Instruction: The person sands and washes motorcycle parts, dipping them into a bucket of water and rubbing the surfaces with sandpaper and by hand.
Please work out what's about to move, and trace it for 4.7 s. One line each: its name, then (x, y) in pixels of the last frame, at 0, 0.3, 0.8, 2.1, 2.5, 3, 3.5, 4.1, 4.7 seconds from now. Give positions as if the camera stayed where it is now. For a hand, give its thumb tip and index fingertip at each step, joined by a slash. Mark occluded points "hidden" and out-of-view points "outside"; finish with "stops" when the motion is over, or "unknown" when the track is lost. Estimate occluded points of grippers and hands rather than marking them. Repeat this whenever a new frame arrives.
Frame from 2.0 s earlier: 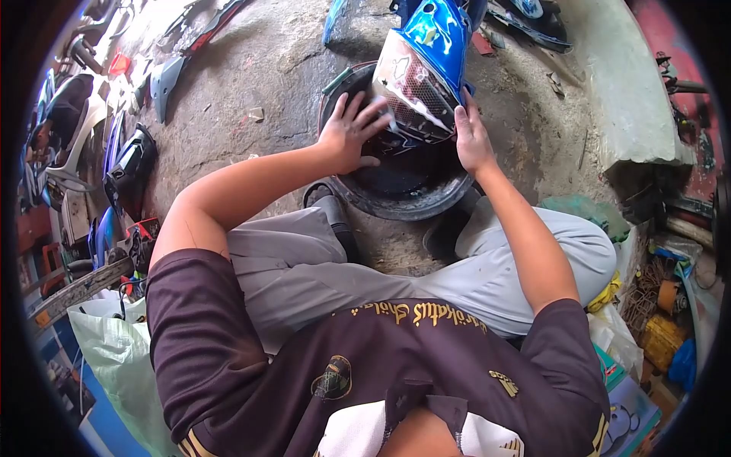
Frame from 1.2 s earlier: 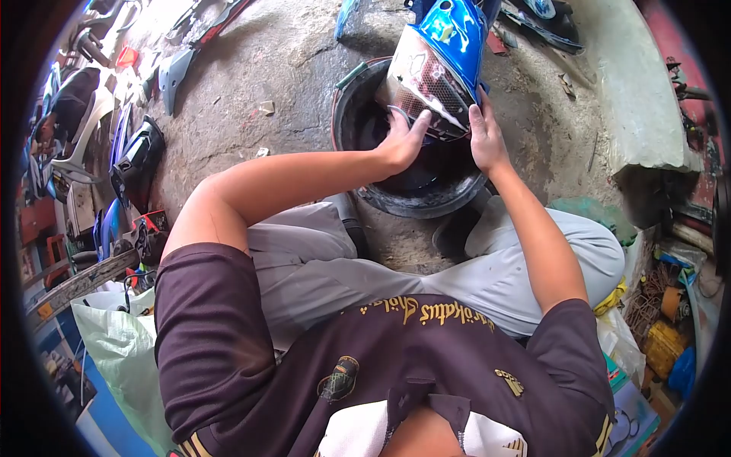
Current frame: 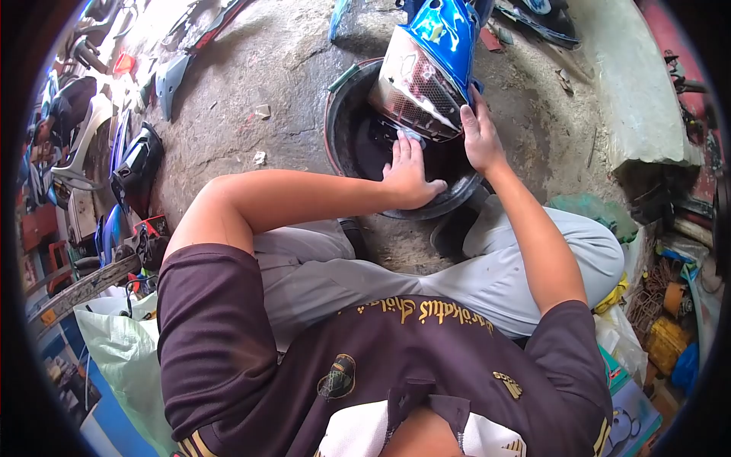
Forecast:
blue motorcycle headlight cowl with patterned visor: (423, 80) (423, 80) (422, 80) (422, 81) (423, 81) (423, 82) (423, 78) (454, 120) (417, 124)
small gray sandpaper piece: (409, 137) (400, 141) hidden (417, 144) (396, 160) (385, 146) (371, 127) (331, 61) (372, 100)
left hand: (443, 189)/(408, 135) (437, 177)/(390, 137) (402, 157)/(388, 146) (434, 204)/(423, 143) (423, 185)/(398, 153) (408, 162)/(376, 156) (396, 122)/(365, 117) (332, 46)/(327, 35) (374, 101)/(378, 49)
right hand: (464, 104)/(473, 86) (463, 105)/(473, 86) (463, 105)/(473, 86) (463, 106)/(474, 86) (462, 106)/(474, 86) (435, 112)/(474, 87) (431, 102)/(459, 74) (486, 144)/(490, 125) (447, 159)/(443, 149)

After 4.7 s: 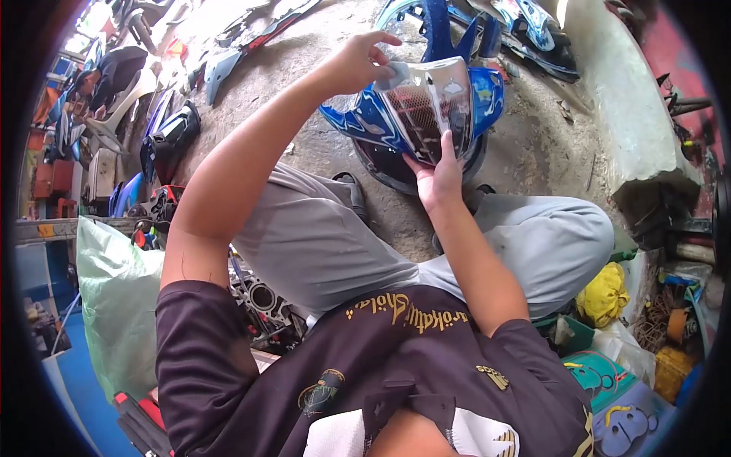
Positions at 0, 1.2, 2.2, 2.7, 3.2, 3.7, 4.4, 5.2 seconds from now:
blue motorcycle headlight cowl with patterned visor: (425, 109) (423, 134) (423, 134) (420, 135) (416, 136) (410, 116) (423, 103) (421, 104)
small gray sandpaper piece: (392, 75) (428, 128) (429, 151) (421, 120) (419, 123) (430, 111) (440, 106) (443, 117)
left hand: (393, 74)/(399, 44) (433, 117)/(430, 111) (416, 155)/(406, 151) (403, 118)/(400, 93) (394, 121)/(391, 104) (411, 116)/(408, 105) (429, 121)/(421, 98) (432, 130)/(414, 112)
right hand: (446, 133)/(445, 136) (445, 127)/(442, 119) (443, 147)/(447, 147) (438, 120)/(447, 122) (441, 117)/(439, 112) (443, 103)/(439, 105) (448, 100)/(446, 108) (441, 113)/(454, 124)

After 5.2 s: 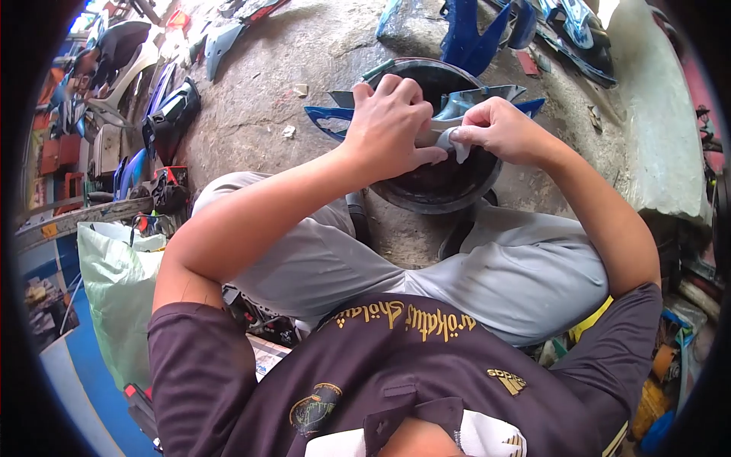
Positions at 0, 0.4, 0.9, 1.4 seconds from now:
small gray sandpaper piece: (453, 141) (455, 136) (454, 123) (447, 124)
left hand: (437, 155)/(417, 129) (425, 136)/(427, 131) (437, 133)/(429, 110) (417, 115)/(409, 99)
right hand: (451, 135)/(465, 150) (465, 129)/(472, 131) (465, 106)/(466, 98) (460, 128)/(462, 107)

